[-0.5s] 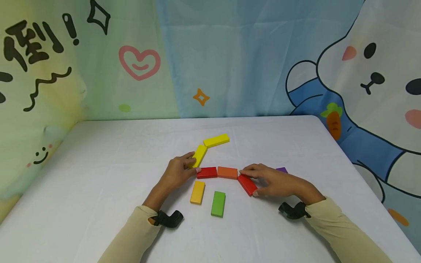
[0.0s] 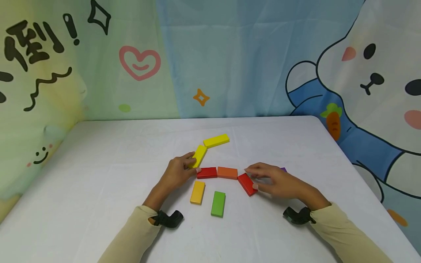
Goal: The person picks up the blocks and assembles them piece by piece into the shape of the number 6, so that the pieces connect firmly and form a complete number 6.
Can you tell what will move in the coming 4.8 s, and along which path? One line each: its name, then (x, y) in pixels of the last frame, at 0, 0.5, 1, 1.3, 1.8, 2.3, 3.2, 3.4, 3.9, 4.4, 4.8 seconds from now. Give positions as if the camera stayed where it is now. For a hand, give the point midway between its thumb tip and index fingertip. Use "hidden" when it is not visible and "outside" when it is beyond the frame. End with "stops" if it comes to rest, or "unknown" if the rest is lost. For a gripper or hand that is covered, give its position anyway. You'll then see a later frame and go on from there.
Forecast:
purple block: (284, 170) (284, 170) (284, 170) (284, 170) (282, 177) (284, 176) (278, 177) (273, 178) (265, 182) (258, 189) (249, 199)
right hand: (253, 177) (266, 167) (277, 165) (283, 165) (283, 169) (283, 172) (278, 176) (273, 178) (266, 183) (258, 191) (250, 201)

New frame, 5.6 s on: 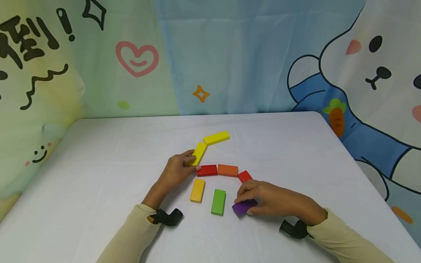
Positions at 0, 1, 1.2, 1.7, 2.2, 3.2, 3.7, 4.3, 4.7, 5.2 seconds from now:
left hand: (204, 160) (204, 160) (204, 159) (204, 160) (204, 160) (204, 160) (198, 162) (202, 185) (208, 188) (206, 188)
right hand: (245, 206) (246, 204) (247, 204) (248, 203) (248, 202) (239, 190) (233, 190) (225, 195) (220, 197) (220, 200)

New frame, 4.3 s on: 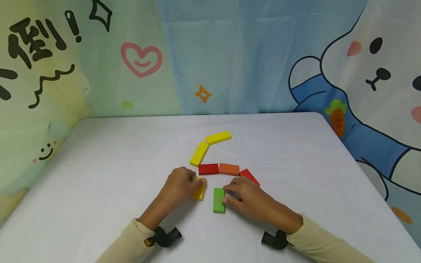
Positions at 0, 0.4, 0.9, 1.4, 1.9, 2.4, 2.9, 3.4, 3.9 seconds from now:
green block: (219, 200) (218, 200) (218, 199) (218, 194) (218, 194) (218, 195) (215, 194) (209, 196) (205, 194)
amber yellow block: (199, 189) (201, 188) (201, 188) (198, 186) (197, 187) (192, 185) (189, 180) (190, 177) (191, 176)
left hand: (204, 183) (210, 186) (208, 186) (206, 185) (205, 186) (201, 181) (196, 174) stops
right hand: (227, 194) (221, 195) (222, 198) (223, 194) (223, 192) (221, 193) (218, 194) (214, 196) (210, 193)

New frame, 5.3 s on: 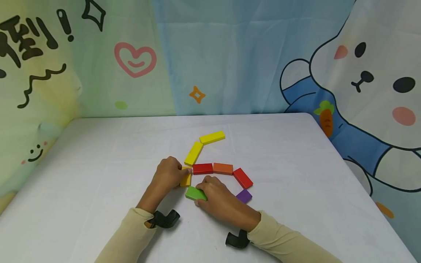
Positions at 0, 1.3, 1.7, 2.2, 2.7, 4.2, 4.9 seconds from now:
left hand: (194, 172) (194, 172) (194, 171) (194, 171) (194, 171) (193, 169) (199, 179)
right hand: (202, 193) (202, 194) (201, 194) (202, 194) (201, 194) (237, 199) (239, 202)

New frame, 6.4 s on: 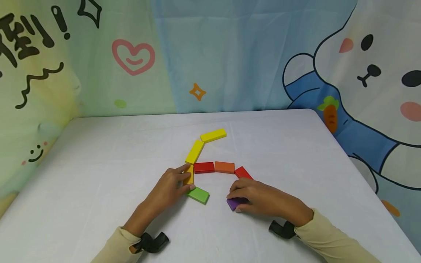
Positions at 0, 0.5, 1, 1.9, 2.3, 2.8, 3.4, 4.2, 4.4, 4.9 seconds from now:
purple block: (238, 202) (237, 201) (232, 201) (225, 200) (225, 200) (224, 200) (221, 199) stops
right hand: (237, 204) (237, 202) (231, 202) (224, 201) (224, 201) (223, 201) (220, 200) (219, 200) unknown

